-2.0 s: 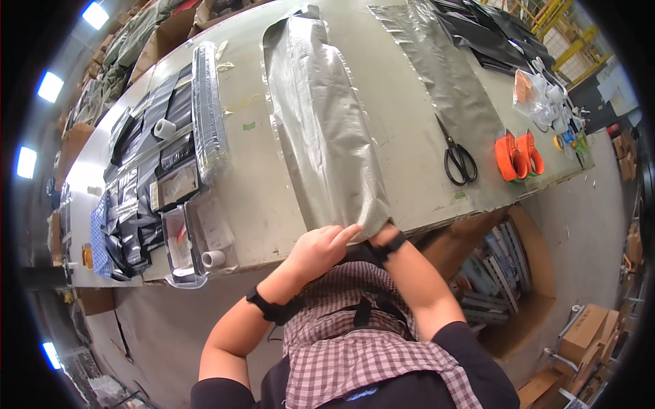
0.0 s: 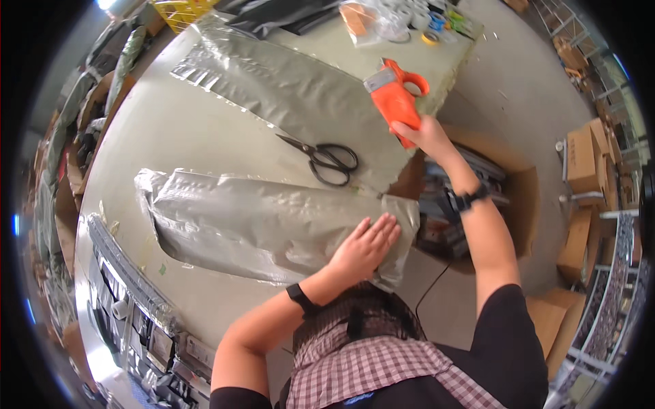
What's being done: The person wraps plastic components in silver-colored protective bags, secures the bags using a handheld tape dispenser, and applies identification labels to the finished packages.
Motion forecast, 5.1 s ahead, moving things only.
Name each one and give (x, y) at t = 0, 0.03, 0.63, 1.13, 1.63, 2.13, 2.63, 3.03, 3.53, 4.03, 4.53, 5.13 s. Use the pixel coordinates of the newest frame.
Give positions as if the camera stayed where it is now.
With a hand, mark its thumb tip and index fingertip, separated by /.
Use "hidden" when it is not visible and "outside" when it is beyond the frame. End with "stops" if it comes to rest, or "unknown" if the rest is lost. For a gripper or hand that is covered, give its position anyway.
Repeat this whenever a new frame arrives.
silver bag-wrapped package: (276, 227) (273, 229) (293, 238) (272, 223) (276, 241) (269, 228) (272, 224) (269, 229) (267, 227) (239, 231) (278, 262) (248, 257)
orange tape dispenser: (393, 102) (402, 114) (376, 276) (371, 299) (435, 221) (444, 256) (401, 301) (377, 129) (367, 123) stops
left hand: (376, 261)/(398, 224) (373, 261)/(394, 223) (379, 230)/(379, 228) (366, 205)/(367, 165) (357, 282)/(372, 237) (368, 248)/(362, 201) (378, 239)/(385, 184) (377, 244)/(396, 221) (174, 227)/(166, 225) (322, 324)/(311, 319) (332, 328)/(334, 327) (295, 318)/(297, 312)
right hand: (396, 129)/(401, 132) (402, 148)/(403, 152) (355, 296)/(360, 287) (384, 299)/(350, 301) (490, 228)/(428, 210) (491, 267)/(430, 244) (404, 280)/(401, 284) (378, 156)/(385, 142) (424, 191)/(403, 201) (211, 125)/(199, 105) (377, 276)/(368, 283) (338, 251)/(343, 260)

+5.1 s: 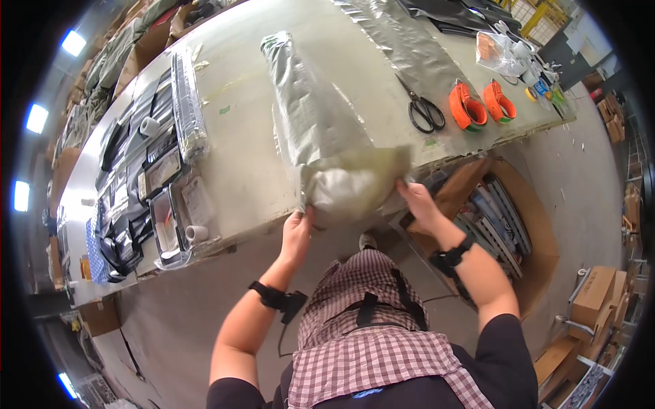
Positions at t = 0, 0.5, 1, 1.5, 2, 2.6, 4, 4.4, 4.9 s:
silver bag-wrapped package: (322, 133) (320, 134) (362, 128) (374, 151) (371, 158) (369, 160) (366, 130) (312, 113) (285, 110)
orange tape dispenser: (498, 102) (498, 102) (517, 101) (428, 192) (380, 231) (451, 207) (474, 233) (503, 119) (477, 88)
left hand: (320, 212)/(323, 210) (318, 197)/(360, 197) (404, 213)/(435, 189) (443, 164)/(434, 174) (430, 154)/(429, 147) (368, 224)/(415, 196) (437, 206)/(456, 201) (356, 228)/(370, 228) (215, 199)/(206, 202)
right hand: (395, 180)/(392, 193) (435, 131)/(434, 129) (509, 110)/(507, 118) (403, 213)/(399, 211) (369, 242)/(360, 239) (473, 227)/(439, 207) (480, 232)/(463, 233) (497, 137)/(498, 130) (403, 87)/(397, 83)

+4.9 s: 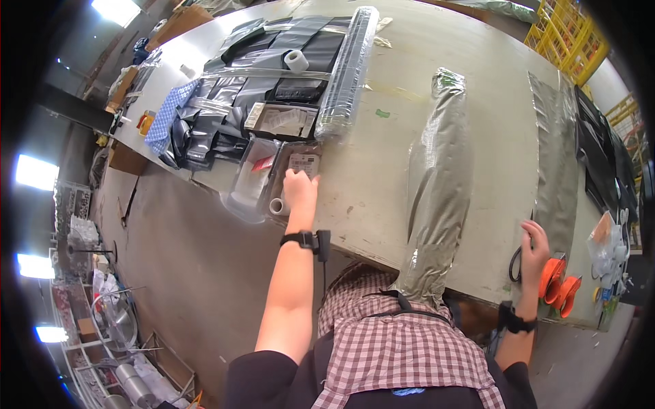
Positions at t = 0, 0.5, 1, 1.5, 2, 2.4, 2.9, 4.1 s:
white shipping label: (303, 167) (303, 171) (303, 170) (345, 190) (437, 193) (433, 194) (410, 208) (439, 179)
left hand: (315, 179)/(304, 175) (309, 178)/(302, 179) (304, 177)/(299, 178) (348, 168)/(339, 175) (407, 232)/(408, 229) (407, 233)/(408, 232) (412, 235)/(412, 235) (401, 299)/(412, 238)
right hand: (529, 234)/(527, 226) (430, 214)/(424, 211) (427, 222)/(419, 219) (403, 219)/(400, 205) (436, 193)/(429, 193) (431, 198)/(426, 194) (415, 237)/(417, 232) (417, 307)/(431, 266)

